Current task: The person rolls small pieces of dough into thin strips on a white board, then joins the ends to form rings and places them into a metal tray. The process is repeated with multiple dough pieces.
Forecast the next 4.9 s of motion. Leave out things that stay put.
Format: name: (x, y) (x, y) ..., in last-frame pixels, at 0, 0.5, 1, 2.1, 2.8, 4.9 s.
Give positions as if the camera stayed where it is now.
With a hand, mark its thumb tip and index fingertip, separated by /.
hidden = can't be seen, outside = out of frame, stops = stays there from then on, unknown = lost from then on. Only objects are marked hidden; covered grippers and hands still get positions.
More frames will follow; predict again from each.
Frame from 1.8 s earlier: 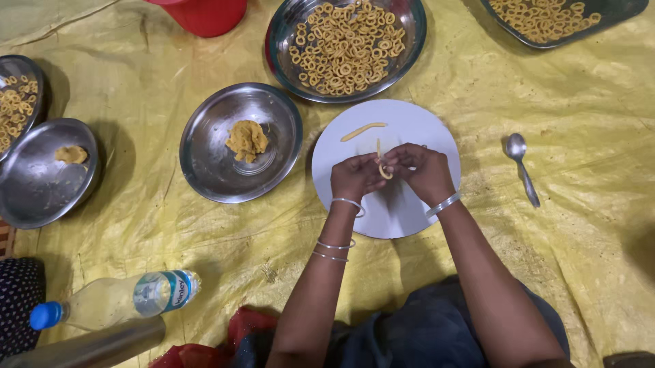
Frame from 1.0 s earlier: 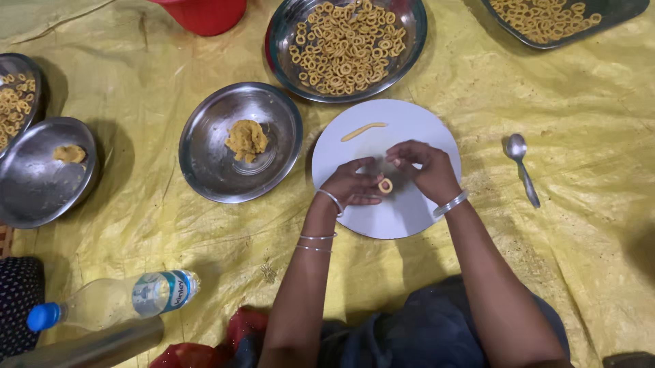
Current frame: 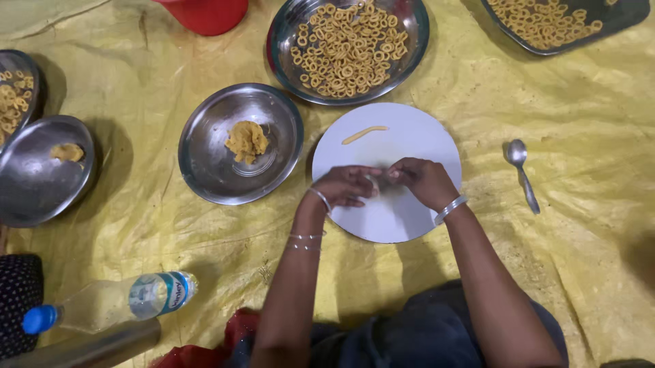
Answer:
small dough ring: (387, 172) (403, 166) (389, 171) (383, 177) hidden hidden
left hand: (371, 192)/(376, 174) (356, 118)/(353, 110) (381, 178)/(383, 173) (380, 181)/(373, 162) (330, 74)/(324, 54) unknown
right hand: (393, 175)/(393, 173) (403, 167)/(398, 163) (396, 170)/(397, 163) (391, 177)/(381, 164) (398, 172)/(398, 161) (335, 329)/(333, 318)

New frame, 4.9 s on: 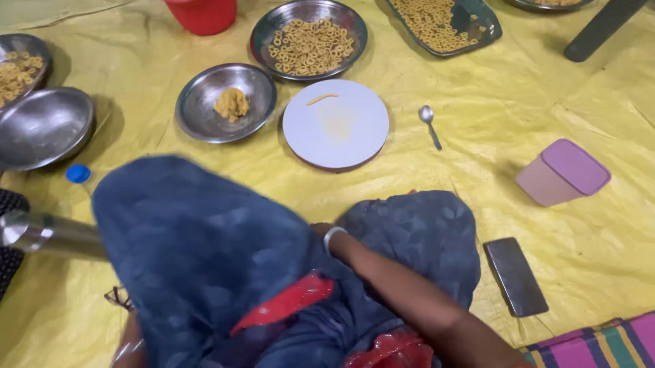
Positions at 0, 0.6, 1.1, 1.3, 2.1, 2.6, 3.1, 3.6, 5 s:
thin dough strip: (321, 98) (321, 98) (321, 98) (321, 98) (321, 98) (321, 98) (321, 98) (321, 98) (330, 121)
round white board: (336, 124) (336, 124) (336, 124) (346, 150) stops
steel bowl with large dough lump: (226, 102) (226, 102) (226, 102) (226, 102) (240, 130) stops
right hand: (311, 253)/(309, 249) (336, 231)/(334, 221) (376, 178)/(385, 165) (386, 166)/(408, 154) (389, 166)/(406, 161) (319, 249)/(323, 240) (358, 250)/(364, 241) (332, 258)/(328, 252) (307, 140)/(309, 111)

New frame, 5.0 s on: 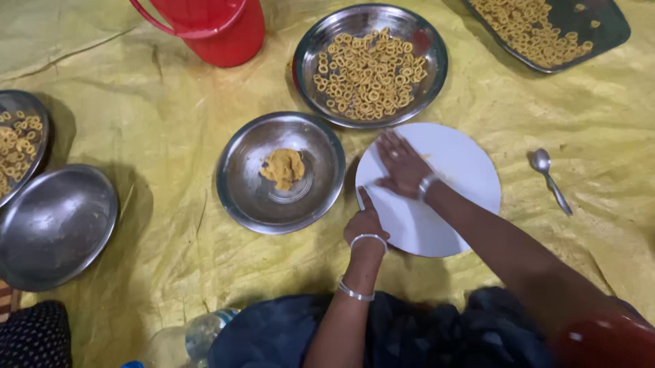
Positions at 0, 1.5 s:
thin dough strip: (411, 160) (406, 175)
right hand: (377, 185)/(379, 144) (381, 153)/(397, 117)

